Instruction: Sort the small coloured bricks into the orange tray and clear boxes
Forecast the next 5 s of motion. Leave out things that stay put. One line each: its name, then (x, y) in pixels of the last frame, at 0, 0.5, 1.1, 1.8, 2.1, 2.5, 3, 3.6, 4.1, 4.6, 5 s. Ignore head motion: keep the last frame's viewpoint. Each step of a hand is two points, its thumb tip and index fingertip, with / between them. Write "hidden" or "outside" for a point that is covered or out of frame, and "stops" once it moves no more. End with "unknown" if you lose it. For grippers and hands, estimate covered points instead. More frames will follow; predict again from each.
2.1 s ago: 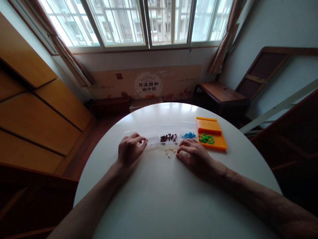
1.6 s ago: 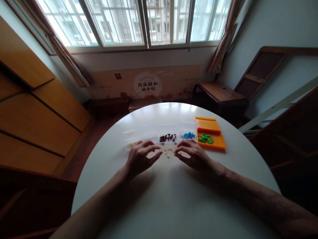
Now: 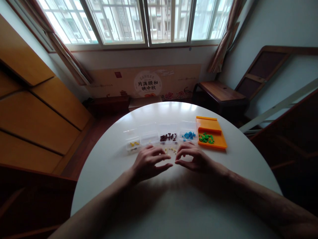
small pale yellow brick: (175, 162) (172, 163) (147, 139) (147, 140) hidden hidden hidden hidden hidden hidden hidden
small dark brown brick: hidden hidden hidden hidden hidden (190, 147) (186, 144) (170, 135) hidden hidden hidden
left hand: (171, 164)/(169, 159) (170, 164)/(171, 165) (146, 138)/(145, 140) (146, 139)/(146, 141) (147, 140)/(147, 142) (149, 140)/(148, 144) (155, 146)/(155, 147) (157, 153)/(157, 154) (159, 153)/(160, 154) stops
right hand: (176, 163)/(178, 161) (174, 165)/(175, 164) (184, 149)/(182, 146) (186, 147)/(185, 149) (191, 147)/(187, 144) (193, 147)/(192, 148) (188, 144)/(187, 145) (173, 135)/(171, 136) (190, 146)/(186, 144) (188, 146)/(186, 149) (187, 146)/(185, 147)

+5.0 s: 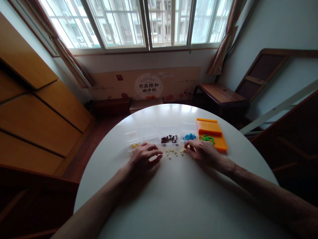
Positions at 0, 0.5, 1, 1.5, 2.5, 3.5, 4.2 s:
small yellow brick: (186, 148) (164, 153) (164, 155) (155, 150) (137, 145) hidden hidden
left hand: (161, 155)/(162, 156) (164, 156)/(166, 157) (162, 157)/(165, 156) (153, 151)/(155, 151) (138, 145)/(137, 144) (160, 159)/(162, 157) (171, 158)/(169, 153)
right hand: (188, 148)/(186, 149) (167, 155)/(166, 154) (165, 155)/(166, 155) (177, 157)/(176, 153) (186, 151)/(186, 153) (184, 152)/(184, 151) (185, 156)/(184, 153)

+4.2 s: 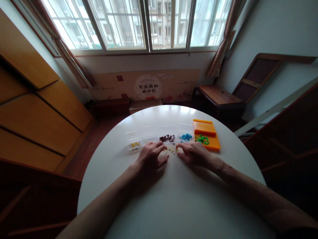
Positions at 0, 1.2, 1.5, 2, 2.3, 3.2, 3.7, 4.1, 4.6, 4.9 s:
small pale yellow brick: hidden hidden (175, 150) (176, 152) (171, 157) (155, 143) hidden hidden hidden hidden
small pale yellow brick: hidden hidden hidden hidden hidden (177, 152) (176, 153) (173, 158) (165, 150) (149, 139)
left hand: (167, 155)/(166, 151) (164, 155)/(164, 155) (156, 144)/(156, 143) (163, 150)/(162, 146) (171, 158)/(171, 158) (155, 143)/(154, 144) (165, 153)/(165, 153) (172, 160)/(171, 159) (164, 149)/(164, 151) (148, 139)/(149, 140)
right hand: (180, 153)/(179, 150) (176, 152)/(176, 152) (177, 150)/(176, 150) (177, 152)/(177, 152) (176, 158)/(174, 158) (180, 152)/(178, 152) (178, 153)/(176, 152) (174, 159)/(175, 158) (179, 152)/(177, 150) (180, 153)/(178, 150)

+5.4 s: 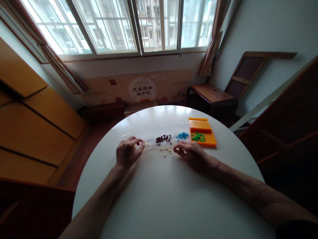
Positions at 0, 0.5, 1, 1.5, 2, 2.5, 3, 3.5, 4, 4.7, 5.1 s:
small pale yellow brick: (174, 150) (171, 155) (170, 156) (144, 141) (144, 142) hidden hidden hidden hidden hidden hidden
small pale yellow brick: hidden hidden hidden hidden (181, 146) (174, 150) (170, 157) (165, 153) (143, 140) hidden hidden
small pale yellow brick: hidden hidden hidden hidden hidden hidden hidden hidden (183, 146) (177, 147) (172, 156)
left hand: (142, 142)/(142, 143) (169, 157)/(169, 156) (168, 156)/(168, 157) (143, 140)/(142, 142) (142, 141)/(142, 144) (163, 154)/(163, 154) (170, 158)/(169, 158) (164, 153)/(165, 154) (142, 140)/(142, 142) (149, 143)/(147, 146) (170, 160)/(170, 157)
right hand: (176, 150)/(176, 152) (173, 156)/(172, 156) (172, 157)/(173, 155) (183, 146)/(180, 144) (184, 145)/(183, 146) (176, 150)/(176, 151) (173, 158)/(173, 158) (180, 148)/(178, 149) (186, 147)/(184, 144) (180, 149)/(179, 148) (175, 156)/(174, 157)

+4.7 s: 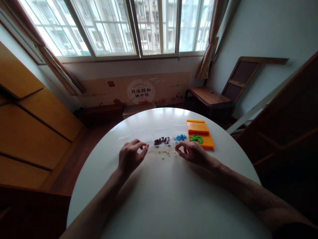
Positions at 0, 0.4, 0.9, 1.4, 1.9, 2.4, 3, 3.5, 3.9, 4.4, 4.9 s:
small pale yellow brick: (175, 149) (170, 158) (169, 159) (150, 146) (144, 144) hidden hidden hidden hidden hidden hidden
small pale yellow brick: hidden hidden hidden hidden (174, 151) (173, 152) (170, 156) (168, 157) (163, 154) (160, 153) (153, 149)
left hand: (147, 145)/(146, 148) (168, 163)/(168, 160) (167, 159)/(168, 159) (149, 145)/(149, 146) (143, 144)/(143, 146) (152, 148)/(151, 148) (169, 158)/(168, 159) (166, 156)/(168, 158) (161, 154)/(162, 156) (159, 152)/(160, 154) (151, 149)/(152, 150)
right hand: (178, 151)/(177, 150) (173, 159)/(172, 160) (170, 159)/(172, 158) (176, 151)/(175, 152) (176, 150)/(176, 153) (173, 152)/(175, 155) (171, 158)/(172, 159) (173, 156)/(171, 158) (174, 156)/(171, 153) (173, 157)/(170, 157) (173, 156)/(172, 157)

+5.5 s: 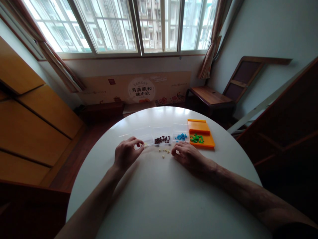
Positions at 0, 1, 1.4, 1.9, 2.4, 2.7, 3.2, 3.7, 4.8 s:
small pale yellow brick: (172, 153) (172, 152) (172, 152) (170, 154) (169, 156) (150, 145) (142, 142) hidden hidden
small pale yellow brick: hidden hidden hidden hidden hidden (168, 152) (168, 152) (170, 153) (145, 143)
left hand: (141, 145)/(143, 145) (141, 145)/(142, 145) (140, 146)/(142, 145) (165, 158)/(166, 157) (167, 158)/(169, 159) (152, 146)/(152, 147) (141, 142)/(142, 142) (154, 149)/(154, 148) (144, 143)/(144, 144)
right hand: (174, 154)/(174, 157) (175, 154)/(174, 155) (175, 153)/(173, 153) (172, 155)/(171, 153) (170, 157)/(170, 155) (173, 153)/(169, 151) (173, 154)/(170, 154) (172, 153)/(172, 154) (172, 156)/(166, 153)

